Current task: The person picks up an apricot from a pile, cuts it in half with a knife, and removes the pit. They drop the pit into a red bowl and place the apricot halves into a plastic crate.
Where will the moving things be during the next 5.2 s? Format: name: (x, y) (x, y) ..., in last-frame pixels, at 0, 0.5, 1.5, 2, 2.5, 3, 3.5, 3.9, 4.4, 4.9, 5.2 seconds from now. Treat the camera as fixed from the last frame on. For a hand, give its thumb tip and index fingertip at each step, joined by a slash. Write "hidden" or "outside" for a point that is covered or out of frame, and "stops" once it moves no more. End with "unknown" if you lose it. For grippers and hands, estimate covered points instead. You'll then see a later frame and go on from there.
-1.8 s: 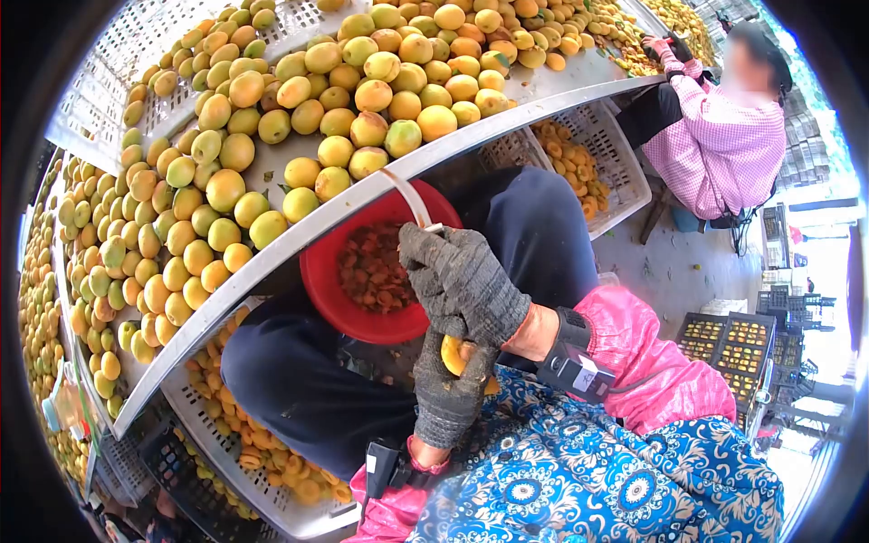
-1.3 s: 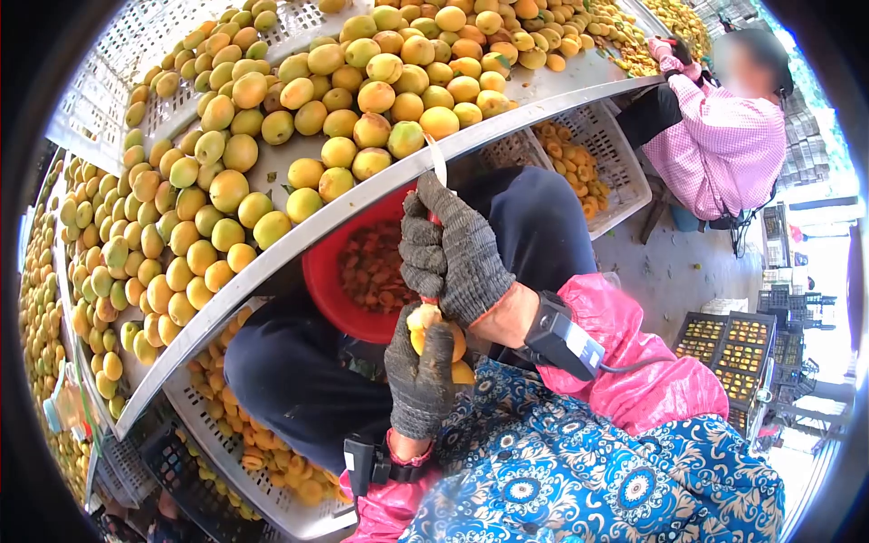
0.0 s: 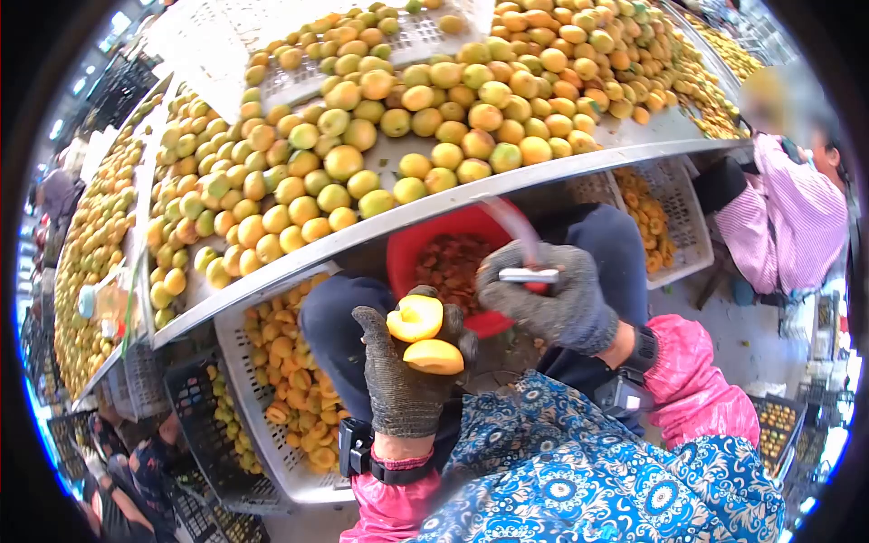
curved knife with red handle: (527, 269) (504, 261) (568, 185) (548, 256) (562, 289) (553, 280) (539, 299) (537, 305) (536, 277) (551, 253) (568, 210)
orange-yellow apricot halves: (424, 335) (279, 389) hidden hidden hidden hidden hidden hidden hidden hidden hidden
yellow apricot: hidden hidden (486, 123) (519, 234) (538, 284) (533, 258) (518, 278) (519, 296) (506, 304) (490, 349) (521, 357)
left hand: (358, 313)/(424, 296) (253, 394)/(233, 381) (480, 134)/(481, 114) (515, 238)/(513, 216) (560, 308)/(532, 256) (542, 266)/(529, 246) (539, 295)/(513, 256) (538, 307)/(510, 278) (483, 316)/(504, 293) (458, 316)/(504, 312) (498, 326)/(529, 321)
right hand: (491, 298)/(487, 280) (501, 282)/(505, 263) (569, 195)/(547, 193) (550, 274)/(532, 261) (568, 314)/(558, 295) (551, 300)/(549, 244) (534, 317)/(532, 249) (539, 330)/(529, 263) (541, 300)/(514, 276) (535, 277)/(519, 264) (559, 210)/(528, 216)

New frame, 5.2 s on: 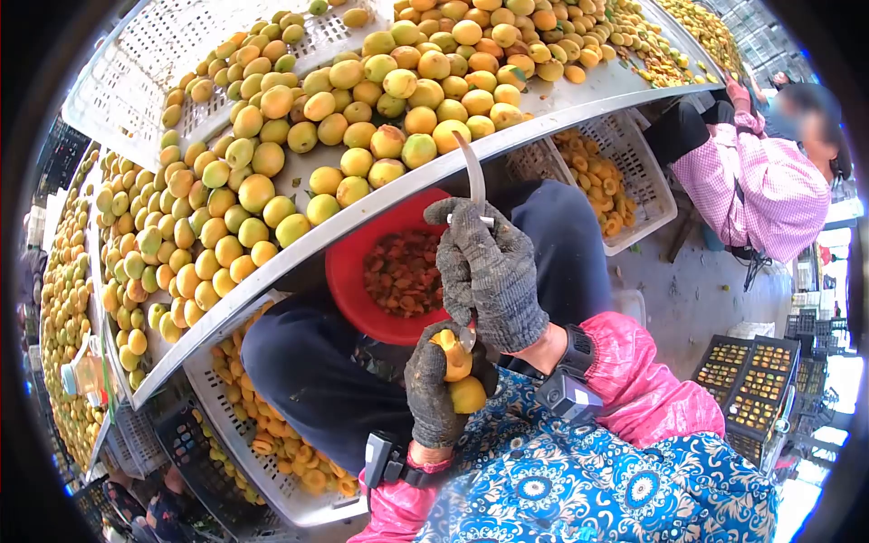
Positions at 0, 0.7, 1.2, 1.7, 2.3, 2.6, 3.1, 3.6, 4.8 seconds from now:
curved knife with red handle: (477, 206) (405, 237) (413, 232) (368, 286) (377, 297) (402, 262) (418, 227) (402, 202) (463, 257)
yellow apricot: (459, 372) (470, 354) (410, 284) (381, 339) (219, 408) hidden hidden hidden hidden
yellow-green apricot: hidden hidden hidden hidden hidden hidden (251, 121) (298, 178) (429, 233)
left hand: (425, 345)/(463, 330) (427, 307)/(445, 283) (394, 271)/(379, 232) (351, 298)/(354, 263) (231, 413)/(197, 393) (203, 205)/(182, 189) (256, 122)/(239, 111) (302, 170)/(312, 172) (446, 248)/(424, 217)
right hand: (464, 209)/(432, 221) (392, 266)/(373, 261) (406, 260)/(393, 239) (371, 294)/(373, 272) (381, 336)/(391, 309) (407, 277)/(402, 262) (440, 263)/(411, 232) (401, 226)/(387, 202) (457, 289)/(444, 249)

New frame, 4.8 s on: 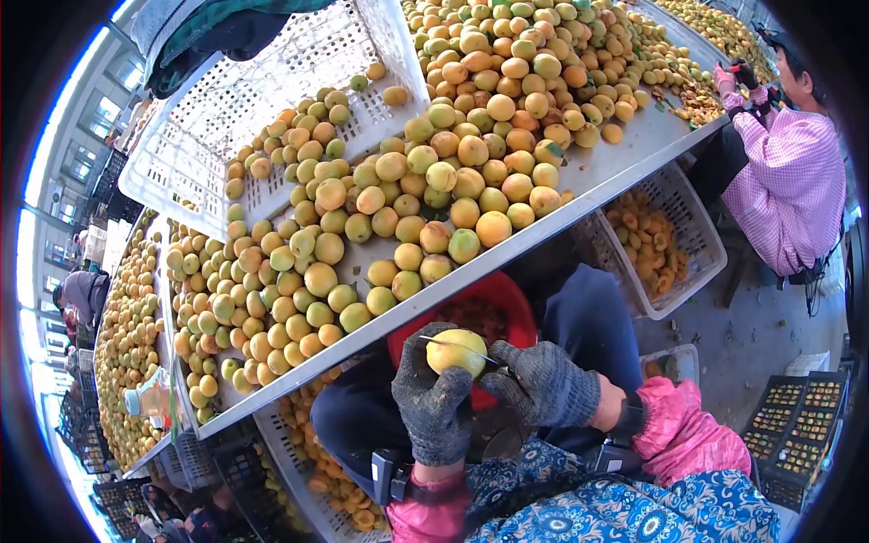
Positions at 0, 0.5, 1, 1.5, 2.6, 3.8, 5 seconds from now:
curved knife with red handle: (492, 362) (509, 359) (512, 366) (505, 375) (532, 386) (454, 381) (457, 370)
yellow-green apricot: (456, 353) (470, 348) (466, 367) (461, 365) (451, 372) (444, 380) (441, 384)
left hand: (466, 371)/(456, 334) (482, 364)/(456, 323) (488, 388)/(459, 342) (487, 373)/(450, 342) (468, 383)/(436, 352) (419, 373)/(443, 370) (432, 386)/(452, 392)
right hand: (484, 391)/(477, 354) (494, 385)/(484, 344) (507, 386)/(498, 349) (495, 398)/(484, 335) (526, 422)/(524, 392) (438, 400)/(440, 366) (430, 391)/(434, 375)

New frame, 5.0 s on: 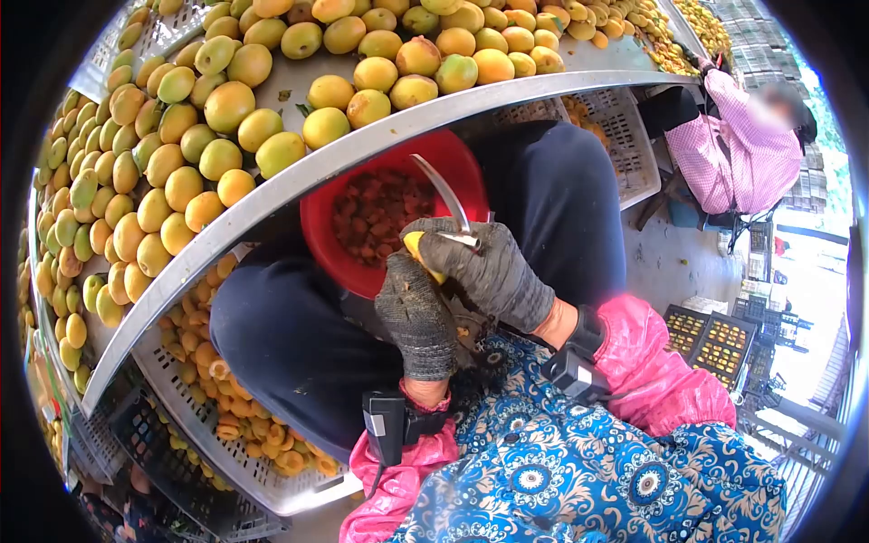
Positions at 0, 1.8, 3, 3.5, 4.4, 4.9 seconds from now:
curved knife with red handle: (462, 228) (575, 226) (694, 208) (657, 193) (553, 146) (562, 107)
yellow-green apricot: (422, 254) (534, 283) (502, 327) (522, 328) (499, 295) (460, 236)
left hand: (407, 258)/(422, 270) (328, 388)/(397, 336) (444, 298)/(504, 283) (484, 284)/(513, 275) (504, 265)/(486, 244) (421, 201)/(444, 198)
right hand: (424, 261)/(414, 239) (542, 320)/(505, 266) (665, 221)/(624, 242) (630, 203)/(590, 237) (520, 146)/(508, 181) (517, 109)/(483, 129)

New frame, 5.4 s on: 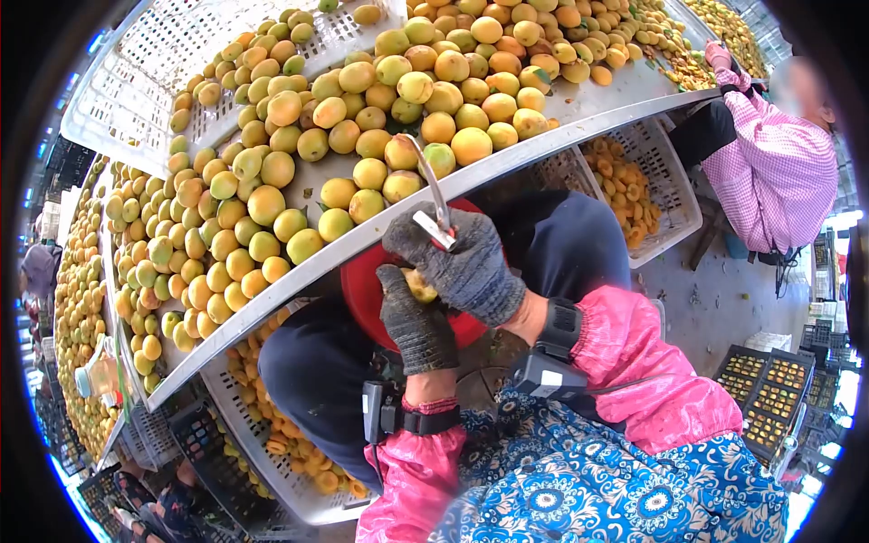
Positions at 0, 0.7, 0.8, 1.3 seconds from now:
curved knife with red handle: (441, 221) (446, 289) (457, 271) (450, 288)
yellow-green apricot: (420, 285) (411, 302) (408, 304) (403, 319)
left hand: (398, 268)/(407, 257) (384, 289)/(409, 273) (372, 291)/(399, 274) (372, 314)/(395, 287)
right hand: (391, 248)/(396, 238) (434, 329)/(431, 301) (433, 312)/(433, 292) (419, 326)/(415, 306)

